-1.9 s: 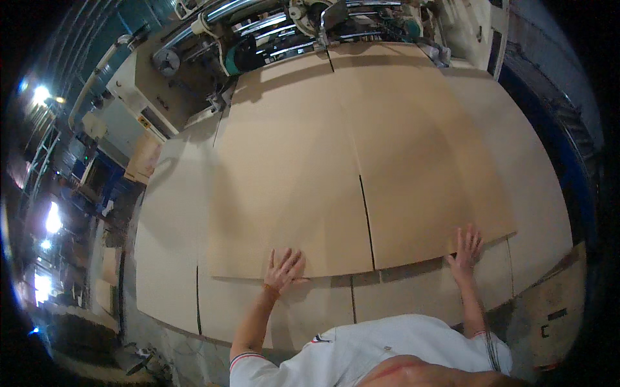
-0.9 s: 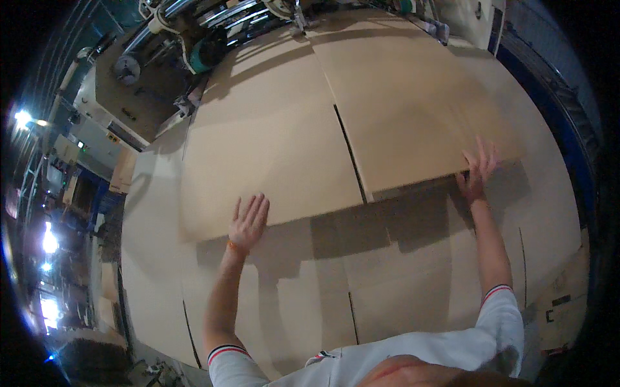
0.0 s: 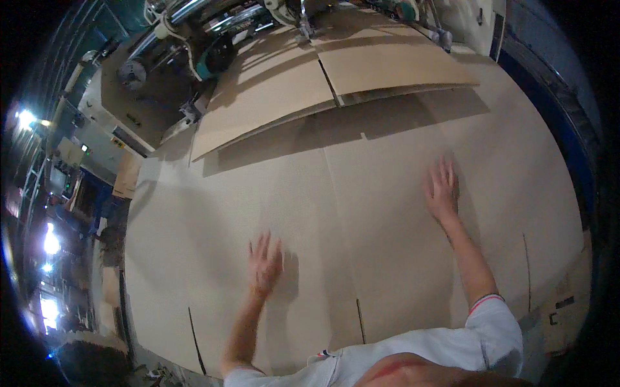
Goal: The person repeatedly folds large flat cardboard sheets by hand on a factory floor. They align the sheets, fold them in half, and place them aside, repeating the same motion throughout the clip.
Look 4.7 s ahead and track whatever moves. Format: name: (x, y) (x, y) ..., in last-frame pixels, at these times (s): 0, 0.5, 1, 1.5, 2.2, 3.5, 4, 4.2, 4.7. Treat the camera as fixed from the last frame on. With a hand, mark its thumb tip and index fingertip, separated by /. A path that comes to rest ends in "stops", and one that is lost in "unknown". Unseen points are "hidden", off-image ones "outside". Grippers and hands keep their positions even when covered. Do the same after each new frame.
large brown cardboard sheet: (337, 203) (337, 203) (337, 203) (297, 257) outside (311, 321) (335, 257) (336, 282) (359, 293)
left hand: (278, 253)/(278, 239) (222, 341)/(208, 336) (200, 323)/(196, 327) (170, 342)/(175, 335) outside/(172, 380) outside (166, 378)/(160, 373) (128, 357)/(126, 350) (126, 348)/(125, 342)
right hand: (429, 185)/(435, 165) (431, 313)/(436, 302) (469, 312)/(486, 304) (466, 304)/(480, 294) (445, 271)/(444, 257) (270, 194)/(262, 199) (503, 285)/(514, 284) (506, 296)/(510, 294) (534, 281)/(532, 276)

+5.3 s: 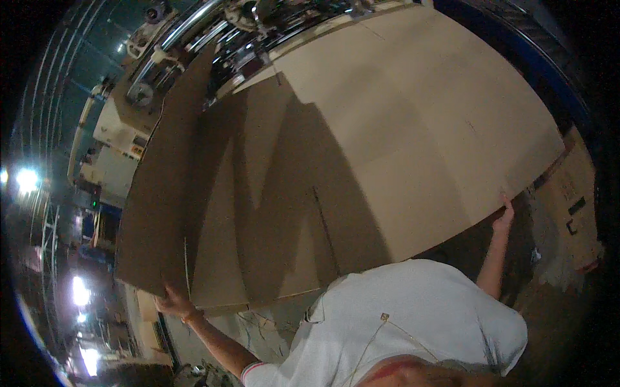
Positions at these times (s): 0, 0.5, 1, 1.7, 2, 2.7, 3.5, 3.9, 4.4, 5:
large brown cardboard sheet: (305, 160) (294, 187) (324, 148) (329, 144) (323, 129) (302, 123) (295, 102) (289, 79) (291, 78) (283, 67)
left hand: (163, 279)/(157, 278) (164, 314)/(159, 313) (213, 262)/(206, 255) (204, 265)/(198, 260) (199, 266)/(195, 265) (255, 222)/(247, 207) (298, 218)/(298, 205) (289, 175)/(285, 162) (281, 194)/(262, 180) (267, 158)/(249, 146)
right hand: (505, 193)/(502, 189) (520, 194)/(517, 190) (488, 192)/(486, 188) (537, 186)/(533, 187) (541, 172)/(538, 168) (469, 101)/(461, 83) (432, 147)/(417, 136) (410, 112)/(400, 95) (394, 131)/(399, 109) (369, 94)/(376, 78)

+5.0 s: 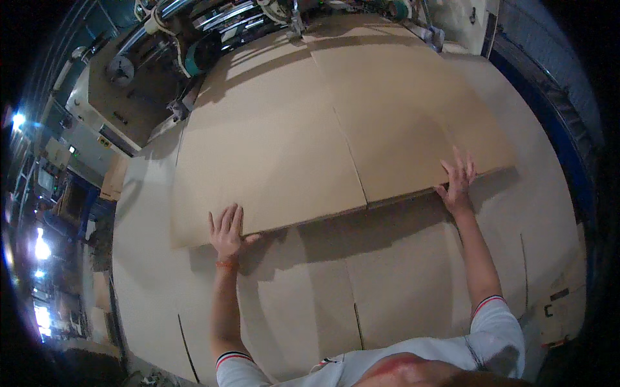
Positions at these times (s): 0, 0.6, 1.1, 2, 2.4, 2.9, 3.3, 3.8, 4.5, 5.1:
large brown cardboard sheet: (332, 106) (322, 82) (203, 97) (203, 97) (203, 97) hidden hidden hidden hidden hidden
large brown cardboard sheet: (347, 261) (347, 261) (347, 261) (347, 261) (250, 282) (238, 281) (329, 253) (341, 225) (342, 247) (339, 199)
left hand: (263, 235)/(238, 206) (253, 153)/(235, 134) (279, 204)/(254, 182) (180, 342)/(179, 353) (156, 347)/(159, 345) (168, 378)/(164, 371) outside/(229, 384) outside/(245, 385) (204, 356)/(197, 348) (133, 338)/(129, 333)
right hand: (434, 186)/(445, 160) (401, 110)/(412, 88) (422, 150)/(437, 129) (494, 284)/(505, 279) (466, 276)/(474, 263) (471, 254)/(469, 241) (442, 202)/(434, 181) (328, 159)/(317, 171) (364, 300)/(359, 302) (536, 269)/(534, 268)

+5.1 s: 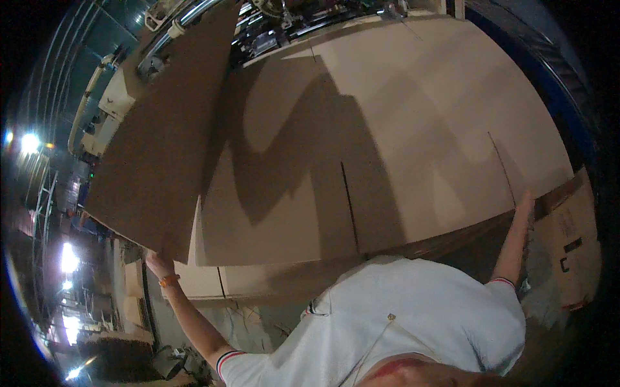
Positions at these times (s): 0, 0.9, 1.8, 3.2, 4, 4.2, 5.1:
large brown cardboard sheet: (334, 145) (339, 156) (331, 126) (335, 110) (326, 97) (326, 93) (319, 70)
left hand: (168, 241)/(166, 238) (187, 245)/(184, 242) (264, 220)/(264, 205) (308, 209)/(314, 195) (302, 203)/(288, 182) (303, 203)/(290, 183) (286, 132)/(279, 115)
right hand: (523, 190)/(523, 192) (541, 232)/(541, 228) (480, 150)/(476, 136) (442, 164)/(432, 158) (415, 164)/(415, 140) (413, 158)/(417, 137) (381, 88)/(387, 74)

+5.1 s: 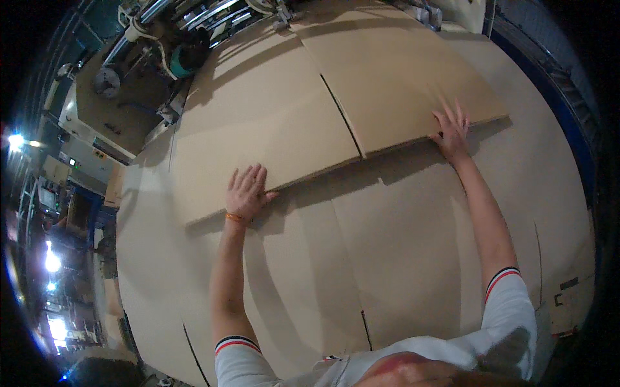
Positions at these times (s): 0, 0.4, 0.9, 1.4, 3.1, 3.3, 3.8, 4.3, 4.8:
large brown cardboard sheet: (327, 87) (313, 71) (297, 43) (297, 43) hidden hidden hidden hidden hidden
large brown cardboard sheet: (344, 237) (344, 237) (344, 237) (344, 237) (342, 257) (344, 235) (347, 215) (371, 211) (357, 226)
left hand: (275, 193)/(264, 168) (259, 155)/(251, 132) (274, 190)/(263, 168) (220, 351)/(199, 351) outside outside outside/(235, 383) (210, 375)/(197, 369) outside/(126, 379)
right hand: (427, 136)/(435, 110) (402, 98)/(410, 76) (411, 121)/(422, 95) (489, 298)/(503, 285) (464, 257)/(446, 241) (404, 164)/(375, 166) (348, 151)/(320, 154) (545, 274)/(547, 277) (543, 302)/(544, 294)

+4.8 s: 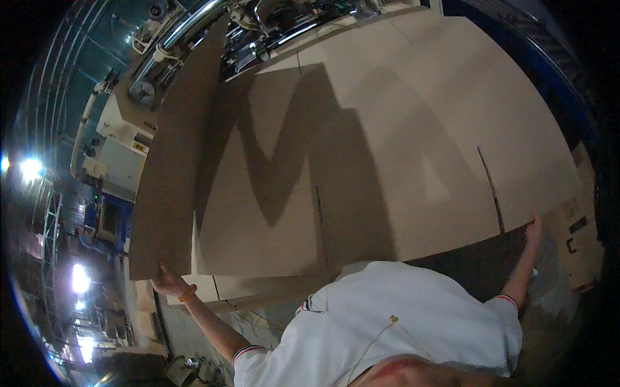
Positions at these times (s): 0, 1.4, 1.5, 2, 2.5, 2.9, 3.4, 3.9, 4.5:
large brown cardboard sheet: (329, 155) (282, 137) (289, 132) (311, 124) (306, 108) (309, 132) (326, 169) (342, 206) (342, 210)
left hand: (155, 261)/(153, 256) (240, 232)/(237, 213) (263, 228)/(262, 211) (313, 236)/(314, 220) (312, 214)/(311, 200) (305, 241)/(307, 227) (319, 285)/(322, 272) (268, 318)/(267, 318) (279, 340)/(291, 337)
right hand: (530, 215)/(530, 208) (460, 126)/(451, 104) (449, 146)/(436, 127) (424, 195)/(409, 186) (427, 157)/(417, 149) (418, 201)/(406, 194) (430, 250)/(421, 244) (493, 248)/(495, 249) (484, 269)/(475, 267)

